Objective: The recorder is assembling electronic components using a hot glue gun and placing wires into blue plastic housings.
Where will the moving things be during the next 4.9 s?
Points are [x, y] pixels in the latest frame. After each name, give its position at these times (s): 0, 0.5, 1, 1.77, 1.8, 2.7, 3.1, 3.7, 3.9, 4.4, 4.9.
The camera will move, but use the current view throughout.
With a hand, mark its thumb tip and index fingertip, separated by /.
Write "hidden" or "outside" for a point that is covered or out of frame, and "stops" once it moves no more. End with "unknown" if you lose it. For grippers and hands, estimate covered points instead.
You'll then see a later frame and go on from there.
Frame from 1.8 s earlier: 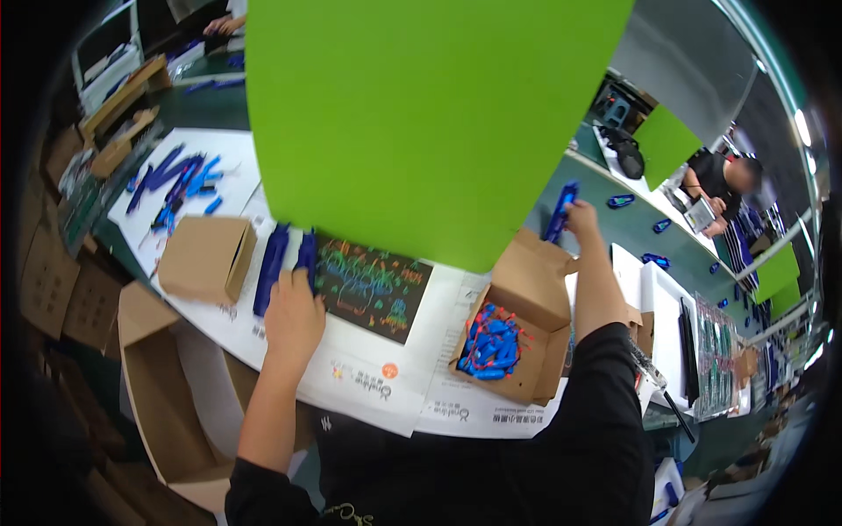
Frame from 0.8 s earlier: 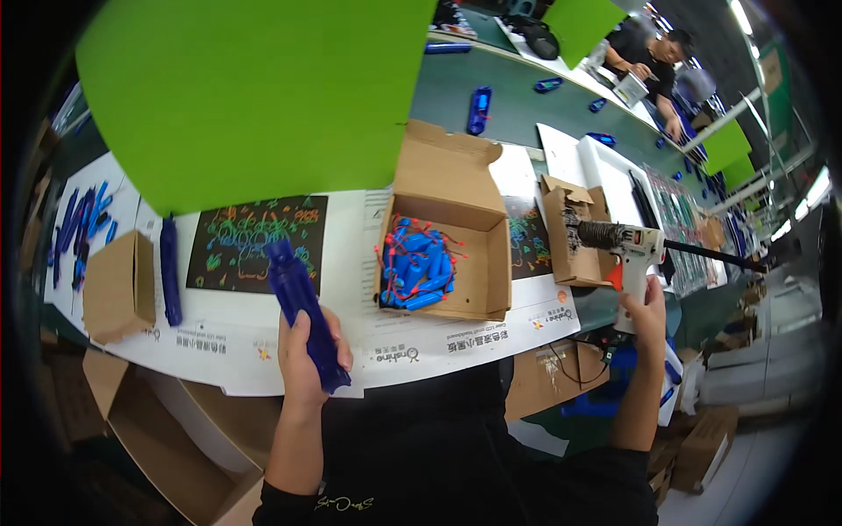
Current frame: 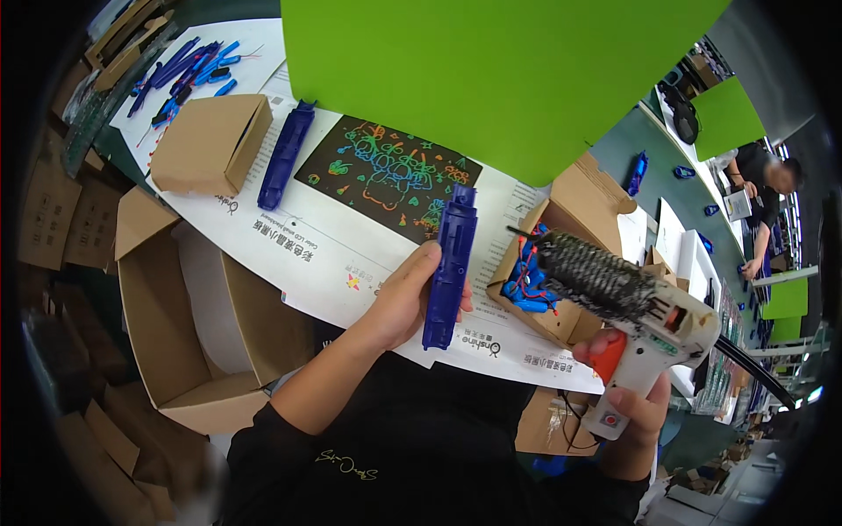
blue plastic housing: [450, 267] [451, 270] [450, 266] [455, 268] [453, 267] [449, 261] [424, 248] [413, 249] [418, 247] [428, 254] [439, 255]
white hot glue gun: [647, 310] [606, 295] [589, 340] [606, 301] [607, 298] [629, 284] [712, 349] [673, 345] stops
left hand: [430, 244]/[460, 258] [437, 245]/[460, 267] [434, 241]/[460, 256] [440, 247]/[464, 262] [440, 247]/[463, 262] [421, 239]/[453, 243] [397, 231]/[441, 233] [392, 233]/[438, 250] [397, 231]/[441, 235] [412, 239]/[442, 251] [419, 238]/[449, 256]
right hand: [621, 393]/[620, 326] [577, 380]/[561, 332] [567, 412]/[557, 369] [574, 395]/[568, 353] [574, 391]/[567, 348] [620, 359]/[617, 295] [712, 365]/[701, 358] [678, 360]/[660, 379] [681, 353]/[673, 367] [551, 303]/[549, 288] [605, 281]/[603, 257]

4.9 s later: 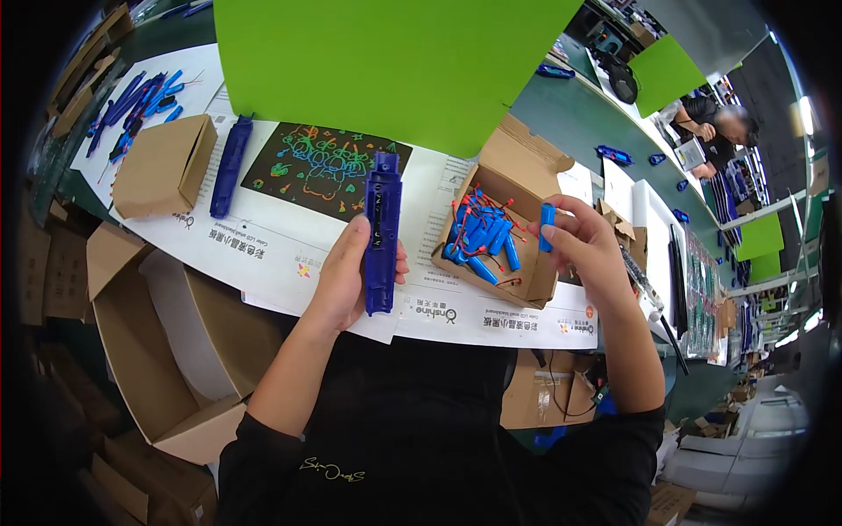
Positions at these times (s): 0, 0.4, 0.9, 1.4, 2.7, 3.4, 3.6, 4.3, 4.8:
blue plastic housing: [382, 234] [388, 234] [390, 239] [392, 242] [580, 97] [561, 128] stops
blue plastic housing: [230, 167] [230, 167] [230, 167] [230, 167] [230, 167] [230, 167] [230, 167] [375, 198] [370, 208]
blue battery with red wires: [546, 227] [439, 255] [400, 234] [393, 235] [592, 90] [567, 126] stops
left hand: [358, 218]/[390, 233] [365, 219]/[394, 228] [370, 221]/[404, 225] [372, 222]/[405, 221] [403, 312]/[398, 300] [402, 297]/[394, 300] [320, 229]/[309, 207] [384, 230]/[377, 210] [388, 245]/[379, 221]
right hand: [546, 230]/[542, 209] [441, 246]/[437, 221] [412, 220]/[412, 210] [401, 223]/[403, 211] [610, 82]/[595, 85] [624, 92]/[619, 99] [682, 157]/[673, 156] [637, 315]/[620, 325] [642, 317]/[641, 304]

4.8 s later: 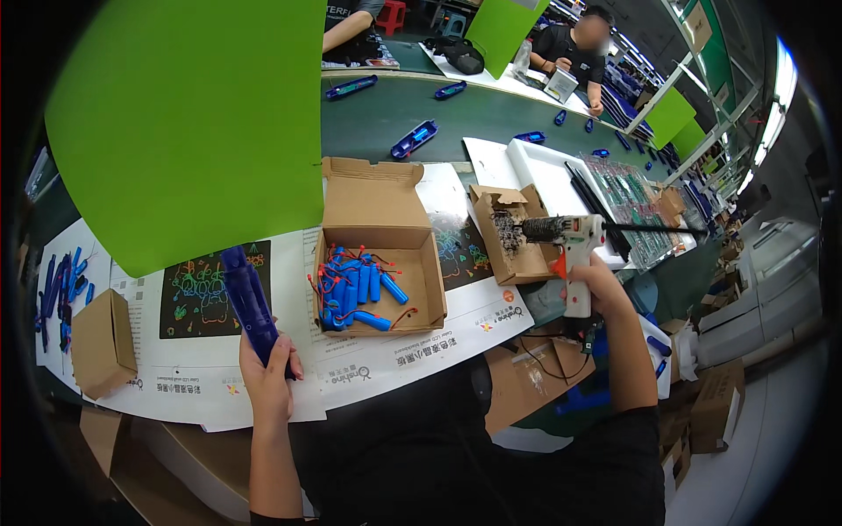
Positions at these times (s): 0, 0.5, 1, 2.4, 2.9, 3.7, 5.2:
blue plastic housing: [255, 313] [269, 308] [282, 307] [286, 307] [288, 308] [284, 305] [263, 307]
white hot glue gun: [571, 233] [650, 214] [431, 267] [405, 262] [395, 268] [399, 244] [539, 256]
left hand: [284, 336]/[271, 317] [257, 327]/[284, 319] [264, 321]/[289, 309] [269, 321]/[295, 309] [268, 320]/[295, 308] [259, 325]/[284, 310] [244, 325]/[275, 319]
right hand: [570, 270]/[565, 257] [635, 253]/[634, 214] [429, 345]/[402, 315] [415, 337]/[401, 319] [404, 331]/[383, 304] [421, 305]/[398, 266] [420, 268]/[419, 244]

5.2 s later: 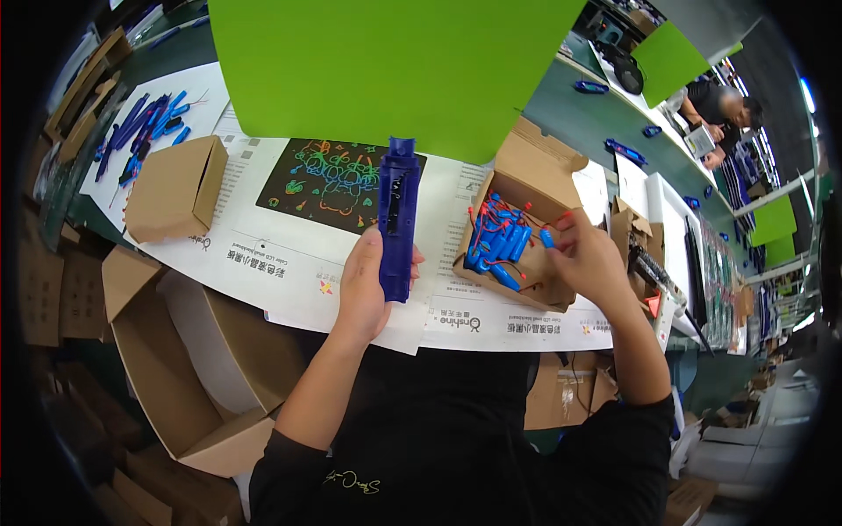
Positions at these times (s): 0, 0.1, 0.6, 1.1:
blue plastic housing: [397, 220] [401, 222] [483, 251] [484, 254]
blue battery with red wires: [547, 241] [566, 238] [504, 254] [486, 250]
left hand: [367, 229]/[402, 236] [373, 230]/[406, 236] [453, 263]/[477, 256] [456, 268]/[479, 259]
right hand: [557, 249]/[564, 226] [570, 245]/[573, 218] [518, 256]/[521, 216] [496, 255]/[505, 224]

